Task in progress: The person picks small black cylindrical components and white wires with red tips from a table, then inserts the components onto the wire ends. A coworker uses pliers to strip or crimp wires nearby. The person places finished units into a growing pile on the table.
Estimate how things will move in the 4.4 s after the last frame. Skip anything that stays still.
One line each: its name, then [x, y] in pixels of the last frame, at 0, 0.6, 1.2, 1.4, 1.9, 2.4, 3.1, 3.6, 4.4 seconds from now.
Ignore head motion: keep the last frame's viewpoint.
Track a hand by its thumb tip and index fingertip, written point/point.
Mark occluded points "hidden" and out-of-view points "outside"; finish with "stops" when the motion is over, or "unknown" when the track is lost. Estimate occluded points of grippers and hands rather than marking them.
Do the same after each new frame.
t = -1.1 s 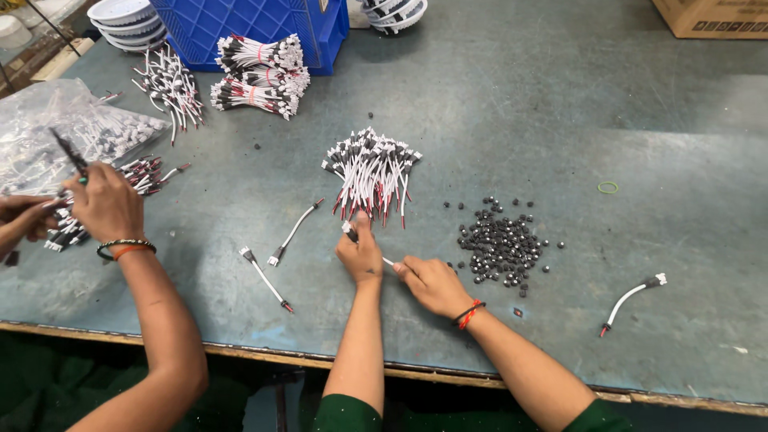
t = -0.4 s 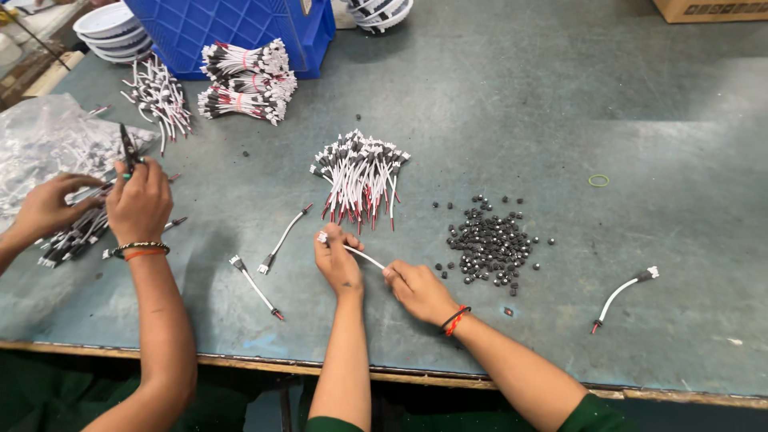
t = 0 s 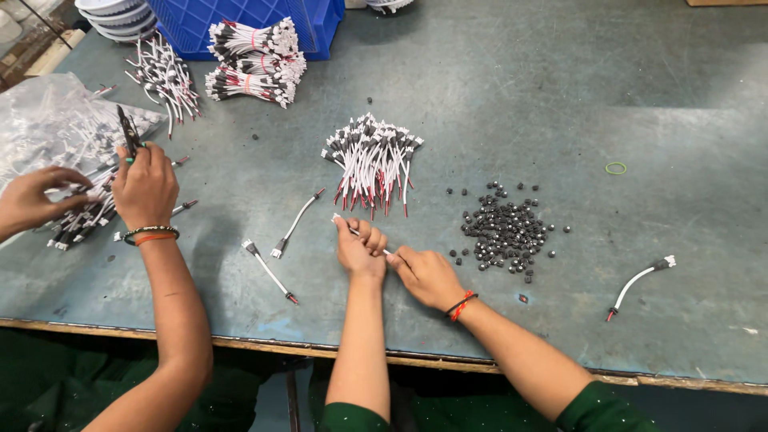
white wire with red tip and connector: [372, 244] [360, 240] [300, 235] [309, 229] [337, 196] hidden hidden hidden hidden
white wire with red tip and connector: [296, 221] [296, 221] [296, 221] [296, 221] [296, 221] [325, 225] [370, 231] [398, 229] [408, 239]
small black cylindrical component: hidden hidden hidden hidden hidden [520, 267] [423, 258] [423, 249] [423, 235]
left hand: [335, 218]/[357, 227] [342, 207]/[362, 217] [274, 205]/[293, 215] [297, 195]/[305, 204] [342, 173]/[334, 176] [322, 176]/[308, 171] [371, 228]/[372, 220] [395, 235]/[393, 228] [402, 239]/[398, 236]
right hand: [393, 259]/[403, 264] [392, 256]/[397, 265] [437, 400]/[448, 407] [468, 306]/[469, 304] [513, 264]/[513, 263] [512, 265]/[512, 265] [415, 263]/[418, 254] [419, 248]/[412, 221] [421, 246]/[420, 230]

